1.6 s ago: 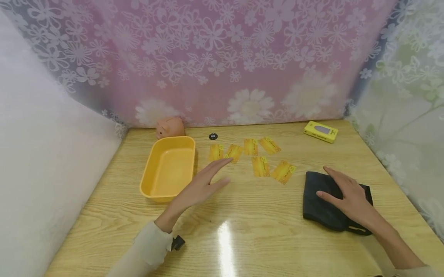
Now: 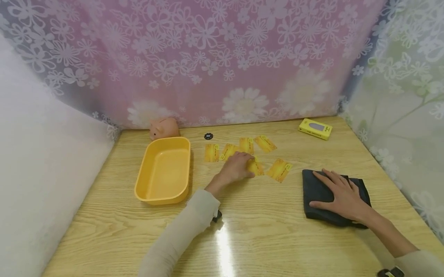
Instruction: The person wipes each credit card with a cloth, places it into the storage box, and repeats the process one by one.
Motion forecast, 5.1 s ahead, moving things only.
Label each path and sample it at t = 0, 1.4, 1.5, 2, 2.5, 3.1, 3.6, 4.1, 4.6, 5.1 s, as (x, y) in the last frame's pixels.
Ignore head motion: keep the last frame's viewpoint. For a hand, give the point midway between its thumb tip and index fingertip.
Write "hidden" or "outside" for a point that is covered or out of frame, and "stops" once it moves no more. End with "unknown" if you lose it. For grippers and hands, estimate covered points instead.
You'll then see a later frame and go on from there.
dark cloth: (333, 199) (332, 193) (332, 193) (331, 187) (326, 187) (307, 179) (281, 181) (253, 182) (245, 178) (260, 171)
yellow credit card: (255, 167) (251, 171) (250, 171) (250, 171) (249, 170) (242, 158) (239, 150) (243, 147) (244, 143) (236, 150)
left hand: (259, 166) (251, 169) (250, 169) (249, 172) (249, 167) (244, 157) (241, 154) (240, 154) (238, 150) (237, 150)
right hand: (316, 187) (323, 179) (324, 177) (326, 169) (319, 169) (305, 162) (279, 165) (249, 166) (241, 162) (257, 153)

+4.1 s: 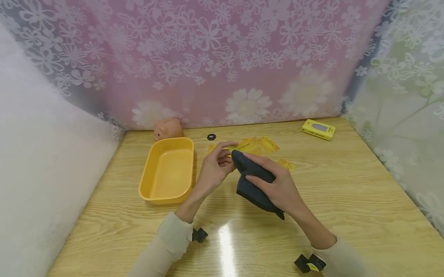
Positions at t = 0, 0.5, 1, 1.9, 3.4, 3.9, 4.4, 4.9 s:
dark cloth: (256, 182) (248, 177) (263, 170) (244, 162) (241, 164) (254, 156) (272, 146) (270, 146)
yellow credit card: (246, 147) (247, 143) (240, 150) (247, 133) (243, 133) (234, 137) stops
left hand: (243, 154) (241, 150) (240, 150) (239, 138) (235, 139) (235, 140) (231, 137) (230, 136)
right hand: (252, 166) (244, 162) (260, 153) (241, 144) (238, 147) (252, 140) (274, 127) (273, 126)

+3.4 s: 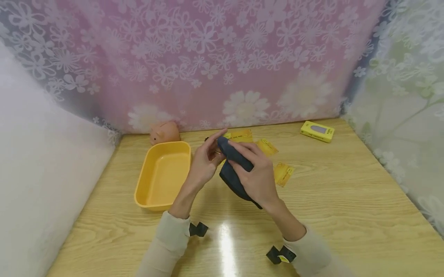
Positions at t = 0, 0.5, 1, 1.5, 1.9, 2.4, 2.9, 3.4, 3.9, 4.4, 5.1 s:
dark cloth: (238, 169) (251, 160) (269, 150) (267, 150) (266, 149) (266, 149) (265, 150) (264, 151) (263, 150) (254, 156) (240, 169)
yellow credit card: (239, 137) (230, 141) (233, 140) (232, 141) (232, 140) (229, 139) (229, 144) (231, 141) (231, 136) (231, 137) (243, 138)
left hand: (232, 142) (232, 144) (228, 141) (227, 140) (224, 139) (222, 143) (223, 144) (222, 141) (224, 138) (226, 138) (233, 142)
right hand: (235, 152) (249, 144) (272, 131) (270, 130) (269, 130) (268, 130) (268, 131) (265, 132) (266, 132) (254, 138) (236, 151)

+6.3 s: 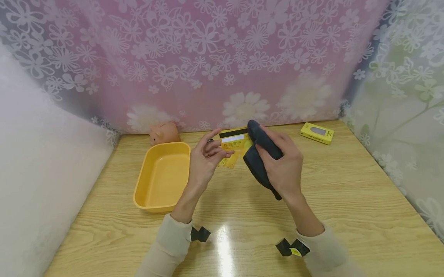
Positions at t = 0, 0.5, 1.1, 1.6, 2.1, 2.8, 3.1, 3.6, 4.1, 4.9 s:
dark cloth: (262, 156) (237, 171) (269, 152) (254, 158) (246, 165) (292, 146) stops
yellow credit card: (235, 139) (239, 139) (235, 137) (232, 140) (239, 138) (199, 135) (174, 137) (167, 153) (171, 160) (177, 166)
left hand: (229, 140) (230, 141) (227, 139) (228, 140) (231, 142) (190, 134) (166, 137) (159, 151) (165, 158) (174, 160)
right hand: (263, 137) (235, 155) (271, 133) (255, 141) (244, 148) (295, 124) (299, 123) stops

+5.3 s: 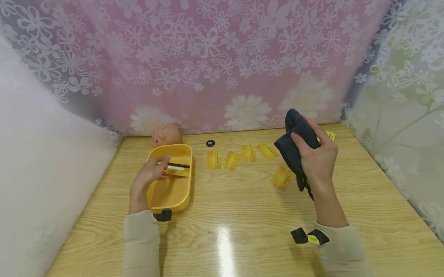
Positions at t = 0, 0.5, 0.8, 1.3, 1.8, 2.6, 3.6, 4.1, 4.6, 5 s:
dark cloth: (296, 145) (295, 146) (295, 145) (301, 144) (306, 142) (304, 144) (316, 144) (304, 151) (275, 161) (256, 161)
yellow credit card: (282, 178) (282, 178) (282, 178) (282, 178) (288, 178) (287, 182) (283, 179) (254, 159) (248, 148) (237, 143)
left hand: (174, 158) (178, 154) (196, 151) (244, 169) (281, 182) (281, 184) (274, 170) (248, 152) (242, 144) (239, 143)
right hand: (302, 124) (302, 124) (301, 124) (307, 123) (314, 121) (314, 121) (322, 123) (305, 131) (276, 140) (256, 140)

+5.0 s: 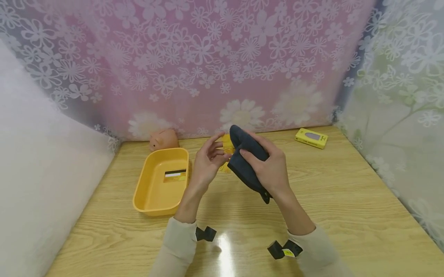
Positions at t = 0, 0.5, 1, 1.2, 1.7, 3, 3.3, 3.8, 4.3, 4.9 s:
dark cloth: (248, 160) (239, 161) (233, 164) (235, 162) (247, 155) (248, 156) (253, 153) (253, 152) (251, 152) (239, 159)
yellow credit card: (228, 142) (236, 133) (235, 133) (235, 132) (225, 137) (222, 134) (225, 134) (216, 134) (213, 134) (217, 137)
left hand: (233, 144) (227, 141) (225, 140) (225, 140) (221, 139) (218, 137) (218, 137) (209, 135) (204, 134) (217, 137)
right hand: (247, 140) (238, 141) (231, 145) (233, 144) (247, 136) (247, 137) (255, 132) (255, 133) (252, 133) (239, 139)

